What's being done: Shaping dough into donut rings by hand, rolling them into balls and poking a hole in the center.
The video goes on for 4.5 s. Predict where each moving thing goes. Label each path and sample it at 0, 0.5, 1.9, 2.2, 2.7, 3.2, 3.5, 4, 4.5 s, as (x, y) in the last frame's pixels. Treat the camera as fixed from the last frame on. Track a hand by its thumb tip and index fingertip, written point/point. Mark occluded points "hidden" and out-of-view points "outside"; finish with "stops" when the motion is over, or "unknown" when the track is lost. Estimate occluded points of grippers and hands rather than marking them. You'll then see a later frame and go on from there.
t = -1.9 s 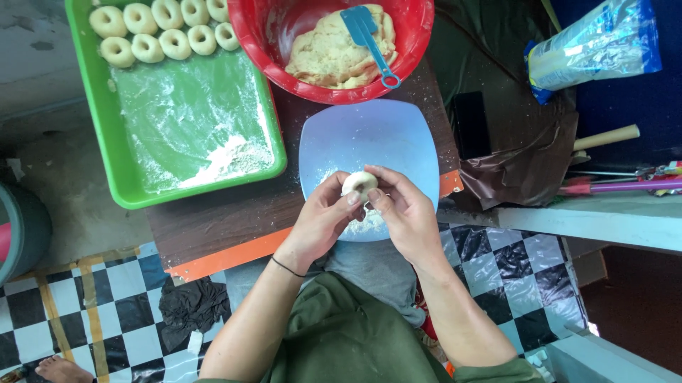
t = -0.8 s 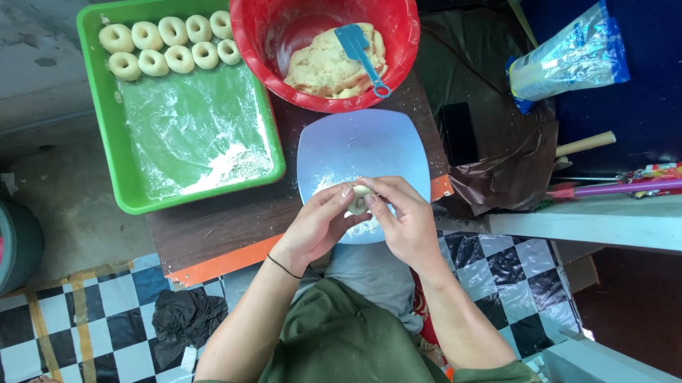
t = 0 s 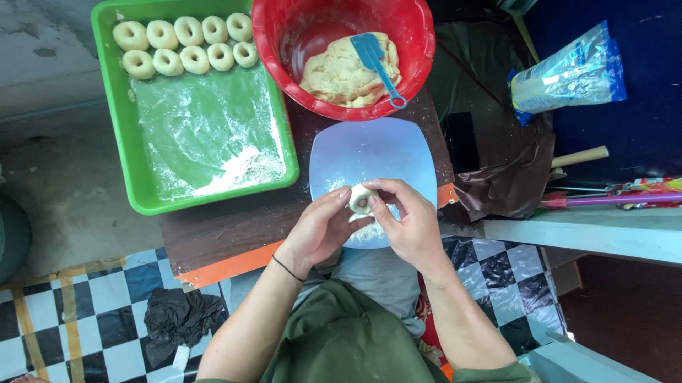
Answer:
small raw dough ring: (362, 199) (349, 204) (361, 195) (364, 191) (351, 168) (356, 167) (356, 161) (362, 165) (363, 174)
left hand: (343, 190)/(361, 200) (336, 186)/(356, 201) (346, 173)/(364, 191) (349, 173)/(366, 189) (333, 128)/(375, 131) (346, 139)/(367, 142) (371, 145)/(381, 140) (351, 155)/(354, 143) (358, 175)/(363, 160)
right hand: (369, 198)/(366, 185) (354, 198)/(352, 183) (369, 192)/(365, 174) (370, 190)/(363, 173) (356, 166)/(355, 153) (368, 166)/(362, 153) (350, 173)/(350, 160) (364, 179)/(363, 167) (367, 182)/(363, 174)

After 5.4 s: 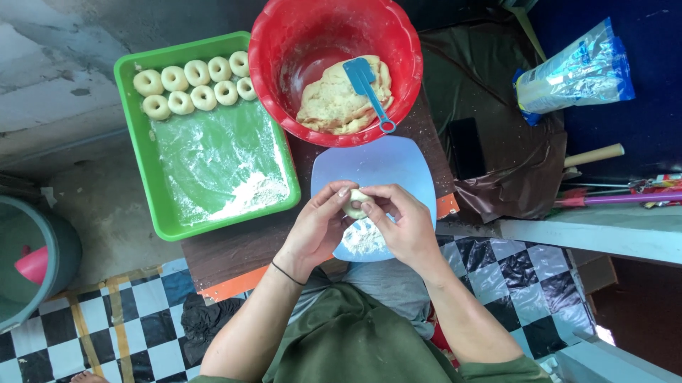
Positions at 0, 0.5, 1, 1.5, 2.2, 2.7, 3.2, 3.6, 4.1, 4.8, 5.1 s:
small raw dough ring: (357, 203) (360, 198) (348, 198) (350, 196) (347, 198) (343, 198) (338, 196) (339, 197) (338, 195) (345, 203) (342, 200)
left hand: (345, 189)/(357, 181) (348, 188)/(356, 174) (336, 171)/(362, 168) (340, 175)/(366, 173) (342, 171)/(359, 180) (326, 166)/(358, 172) (319, 163)/(341, 185) (319, 164)/(343, 185) (312, 162)/(338, 184) (331, 166)/(358, 182) (327, 166)/(355, 175)
right hand: (364, 203)/(363, 191) (371, 201)/(369, 177) (348, 216)/(343, 201) (354, 233)/(345, 208) (353, 236)/(339, 200) (381, 199)/(364, 189) (362, 225)/(345, 205) (357, 237)/(340, 212) (356, 235)/(334, 203) (368, 219)/(352, 203) (372, 210)/(359, 190)

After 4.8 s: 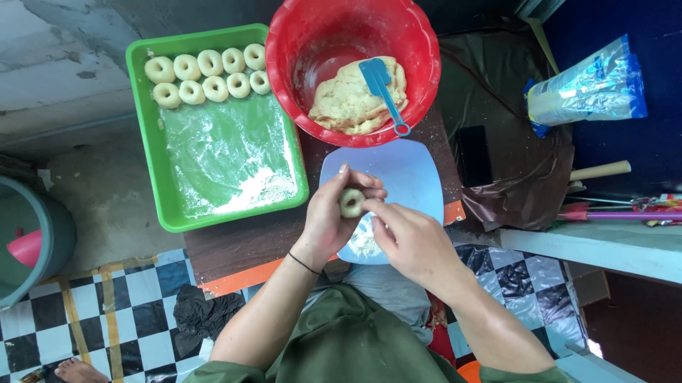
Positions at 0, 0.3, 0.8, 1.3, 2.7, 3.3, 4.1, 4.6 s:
small raw dough ring: (352, 202) (349, 199) hidden hidden (381, 197) stops
left hand: (340, 164)/(367, 181) (335, 163)/(364, 174) (364, 180)/(374, 180) (365, 179)/(374, 189) (381, 200)/(380, 187) (362, 197)/(369, 178) (361, 196)/(371, 179) (372, 202)/(372, 184)
right hand: (376, 220)/(359, 203) (380, 210)/(368, 190) (370, 228)/(355, 194) (366, 234)/(355, 194) (382, 204)/(385, 181) stops

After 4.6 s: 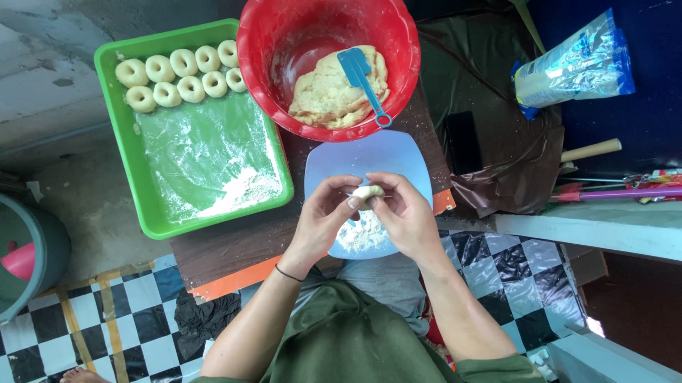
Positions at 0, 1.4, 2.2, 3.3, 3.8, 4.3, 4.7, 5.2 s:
small raw dough ring: (367, 195) (353, 193) (346, 195) (348, 197) (363, 199) stops
left hand: (359, 199)/(359, 180) (346, 173)/(364, 169) (336, 170)/(356, 176) (338, 167)/(367, 166) (365, 201)/(362, 188) (353, 193)/(358, 171) (351, 191)/(363, 172) (360, 195)/(361, 183)
right hand: (369, 199)/(369, 177) (350, 225)/(344, 190) (350, 231)/(339, 192) (374, 198)/(368, 174) (365, 203)/(368, 185) (367, 202)/(365, 186) (376, 201)/(368, 182) (367, 202)/(363, 181)

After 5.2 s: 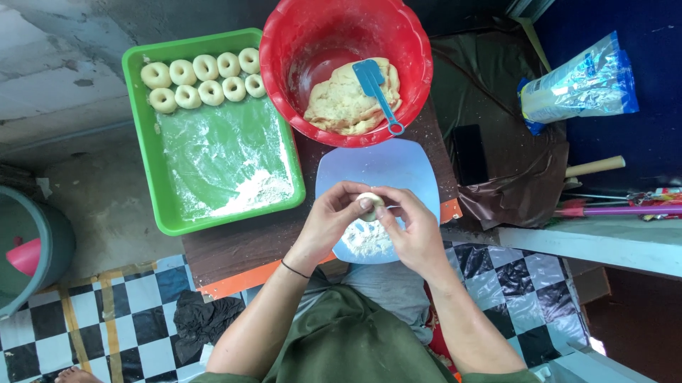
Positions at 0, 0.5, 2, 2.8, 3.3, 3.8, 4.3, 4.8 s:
small raw dough ring: (369, 205) (374, 200) (353, 203) (372, 204) stops
left hand: (370, 201)/(371, 189) (362, 195)/(367, 185) (342, 173)/(365, 170) (362, 197)/(367, 176) (361, 198)/(371, 184) (357, 199)/(368, 188) (364, 205)/(365, 191) (365, 203)/(366, 190)

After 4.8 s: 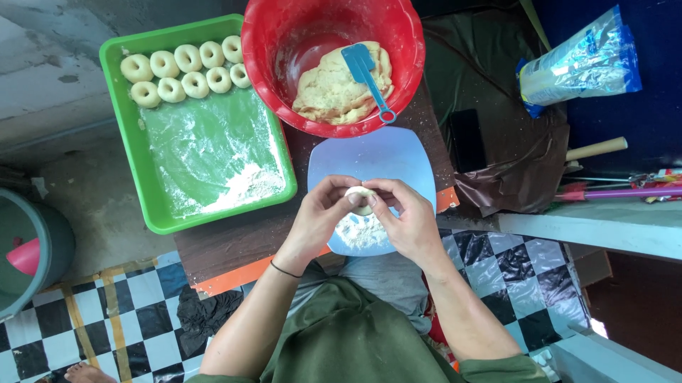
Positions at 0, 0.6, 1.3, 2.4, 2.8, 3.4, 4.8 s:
small raw dough ring: (360, 199) (361, 195) (353, 193) (352, 200) (364, 198) (352, 197) (167, 118)
left hand: (358, 196)/(359, 182) (350, 192)/(359, 174) (351, 172)/(368, 181) (338, 169)/(372, 168) (367, 202)/(367, 182) (338, 174)/(364, 169) (255, 205)/(246, 190)
right hand: (368, 197)/(365, 186) (370, 197)/(365, 182) (358, 230)/(347, 196) (379, 198)/(375, 177) (367, 199)/(371, 186) (360, 207)/(359, 196) (193, 133)/(175, 120)

